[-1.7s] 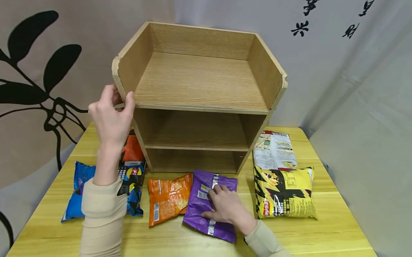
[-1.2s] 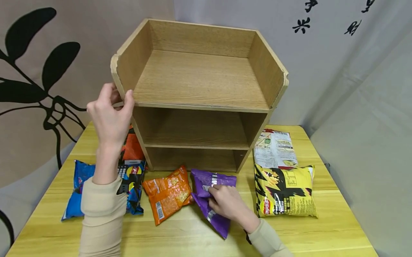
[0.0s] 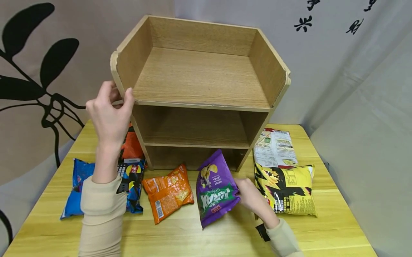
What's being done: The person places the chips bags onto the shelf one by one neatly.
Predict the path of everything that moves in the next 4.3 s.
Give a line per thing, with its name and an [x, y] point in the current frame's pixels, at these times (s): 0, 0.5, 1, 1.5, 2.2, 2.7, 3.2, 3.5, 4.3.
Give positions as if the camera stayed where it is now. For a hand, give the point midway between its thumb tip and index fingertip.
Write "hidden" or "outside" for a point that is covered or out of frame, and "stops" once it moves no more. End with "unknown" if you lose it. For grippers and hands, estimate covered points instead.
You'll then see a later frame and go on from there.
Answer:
purple Krax chips bag: [217, 189] [220, 194] [221, 195] [203, 183] [207, 187] [203, 178] [211, 169] [219, 136] [205, 93]
left hand: [123, 86] [122, 86] [123, 86] [123, 86] [123, 86] [122, 86] [118, 80] stops
right hand: [225, 189] [231, 174] [206, 198] [205, 194] [205, 199] [204, 188] [208, 179] [215, 150] [219, 101]

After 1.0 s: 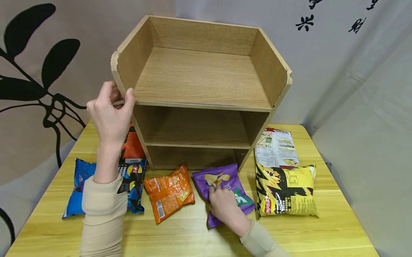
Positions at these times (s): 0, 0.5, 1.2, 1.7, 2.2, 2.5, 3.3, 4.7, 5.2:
purple Krax chips bag: [222, 195] [204, 183] [208, 188] [204, 179] [212, 169] [220, 137] [206, 93] [191, 82] [185, 80]
left hand: [123, 86] [123, 86] [123, 86] [123, 86] [118, 80] stops
right hand: [207, 198] [206, 194] [206, 199] [205, 188] [209, 179] [216, 151] [220, 101] [194, 110] [197, 110]

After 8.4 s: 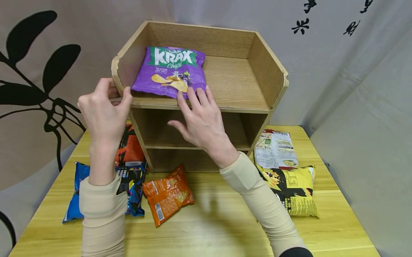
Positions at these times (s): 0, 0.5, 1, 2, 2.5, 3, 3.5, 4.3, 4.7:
orange corn chips bag: [168, 196] [168, 196] [168, 200] [170, 198] [177, 200] [177, 200] [183, 213] [180, 204] [178, 201]
right hand: [171, 108] [171, 129] [161, 202] [172, 197] [174, 192] [172, 183] [174, 192] [173, 215] [175, 208]

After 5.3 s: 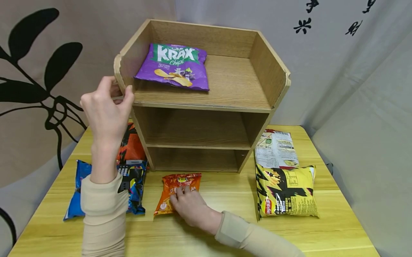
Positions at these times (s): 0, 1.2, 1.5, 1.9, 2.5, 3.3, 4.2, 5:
orange corn chips bag: [179, 194] [174, 181] [181, 171] [212, 133] [238, 96] [236, 91] [235, 88] [237, 78]
right hand: [175, 207] [175, 185] [184, 178] [214, 141] [244, 105] [240, 99] [236, 105] [231, 104]

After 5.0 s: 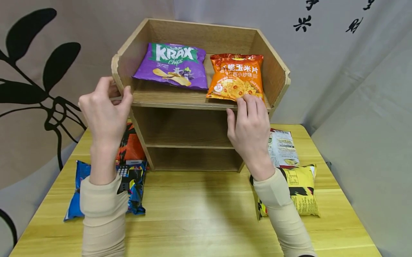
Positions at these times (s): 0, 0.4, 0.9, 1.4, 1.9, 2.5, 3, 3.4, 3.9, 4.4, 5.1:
orange corn chips bag: [236, 77] [235, 73] [231, 70] stops
yellow and black Lay's chips bag: [286, 190] [286, 190] [286, 190] [286, 190] [286, 190] [286, 190] [285, 197] [288, 193] [289, 175] [293, 152] [282, 157]
right hand: [230, 103] [227, 101] [225, 98] [224, 96] [233, 112] [264, 142] [263, 176] [267, 177] [274, 159] [280, 142] [257, 149]

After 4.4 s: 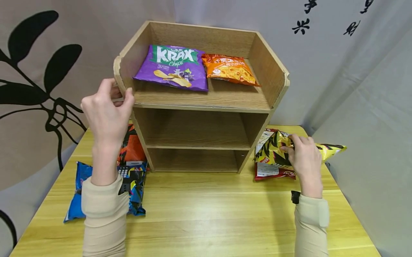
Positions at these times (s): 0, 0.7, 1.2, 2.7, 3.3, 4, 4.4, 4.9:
yellow and black Lay's chips bag: [293, 153] [282, 157] [278, 155] [277, 160] [287, 152] [305, 143] [259, 150] [232, 158]
right hand: [280, 143] [257, 150] [277, 153] [272, 156] [290, 152] [308, 156] [269, 163] [244, 170]

